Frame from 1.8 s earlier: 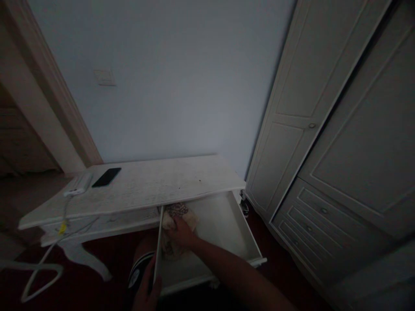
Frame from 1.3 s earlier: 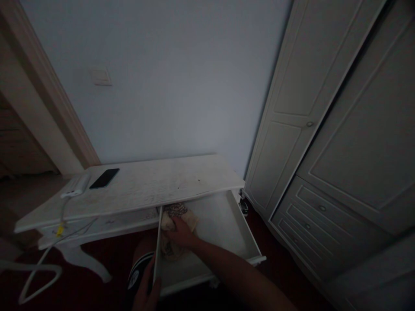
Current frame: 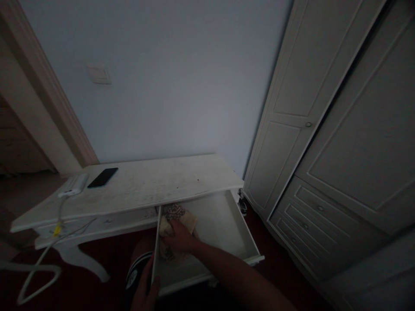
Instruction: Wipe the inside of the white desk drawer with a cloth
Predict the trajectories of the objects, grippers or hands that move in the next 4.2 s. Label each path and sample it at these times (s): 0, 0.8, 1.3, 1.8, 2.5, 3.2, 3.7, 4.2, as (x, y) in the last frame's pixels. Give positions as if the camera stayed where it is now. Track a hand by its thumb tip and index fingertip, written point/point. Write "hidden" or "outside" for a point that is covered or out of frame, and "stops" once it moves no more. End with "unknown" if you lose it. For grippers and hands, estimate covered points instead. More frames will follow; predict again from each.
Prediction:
beige patterned cloth: (176, 226) (176, 230) (175, 233) (175, 237) (176, 243) (188, 225) (196, 214) (175, 223)
left hand: (157, 273)/(156, 257) (155, 271)/(156, 257) (157, 271)/(156, 256) (157, 272)/(156, 255) (153, 270)/(155, 256) (155, 280)/(157, 256) (168, 275)/(177, 258) (175, 273)/(180, 262)
right hand: (161, 241)/(165, 225) (161, 248)/(164, 229) (162, 254)/(164, 236) (163, 262)/(166, 248) (170, 275)/(161, 273) unknown

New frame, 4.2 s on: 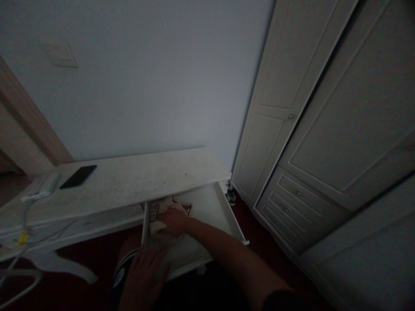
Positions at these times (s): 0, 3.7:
beige patterned cloth: (163, 218) (172, 269)
left hand: (164, 266)/(170, 254) (152, 276)/(163, 258)
right hand: (158, 233)/(154, 223) (183, 302)/(190, 301)

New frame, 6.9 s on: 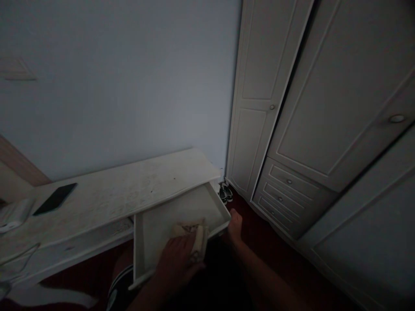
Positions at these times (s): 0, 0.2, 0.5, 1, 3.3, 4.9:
beige patterned cloth: (193, 239) (199, 230) (213, 232) (167, 259) (214, 212) hidden
left hand: (194, 258)/(198, 234) (219, 236)/(221, 222) (211, 250)/(211, 226) (145, 282)/(163, 254) (191, 232)/(197, 216) (177, 279)/(186, 268)

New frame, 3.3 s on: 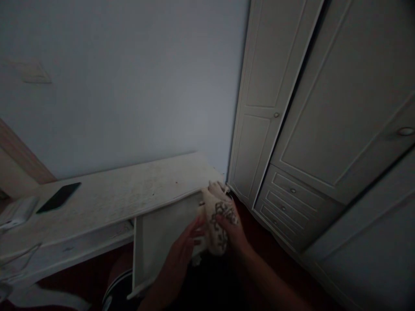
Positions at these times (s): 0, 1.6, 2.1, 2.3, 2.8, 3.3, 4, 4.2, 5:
beige patterned cloth: (216, 219) hidden hidden (232, 219) (233, 221) (230, 214) (226, 206) (230, 218) (182, 215)
left hand: (192, 239)/(199, 222) (175, 287)/(185, 277) (174, 286)/(185, 277) (176, 286)/(185, 276) (176, 285)/(184, 278) (176, 285)/(184, 279) (176, 284)/(185, 277) (177, 284)/(185, 277) (138, 291)/(134, 271)

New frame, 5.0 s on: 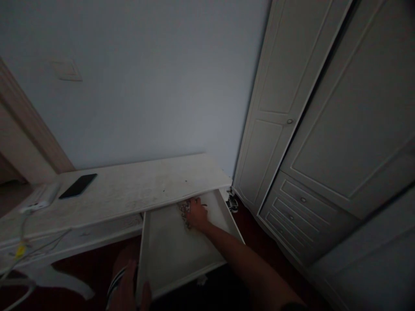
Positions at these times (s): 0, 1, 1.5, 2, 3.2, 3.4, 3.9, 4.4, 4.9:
beige patterned cloth: (189, 213) (199, 223) (156, 245) hidden (133, 240) (133, 259) (131, 255) (131, 260) (137, 249)
left hand: (145, 281)/(142, 261) (146, 281)/(141, 260) (147, 269)/(142, 251) unknown
right hand: (186, 211)/(188, 202) (205, 225)/(198, 213) (154, 237)/(154, 225) (166, 285)/(160, 244) (187, 289)/(192, 277) stops

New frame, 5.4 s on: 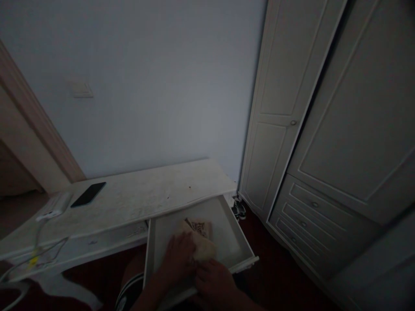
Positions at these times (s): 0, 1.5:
beige patterned cloth: (198, 238) (211, 263)
left hand: (192, 262)/(196, 242) (206, 279)/(216, 260)
right hand: (191, 305)/(197, 286) (252, 238)/(246, 232)

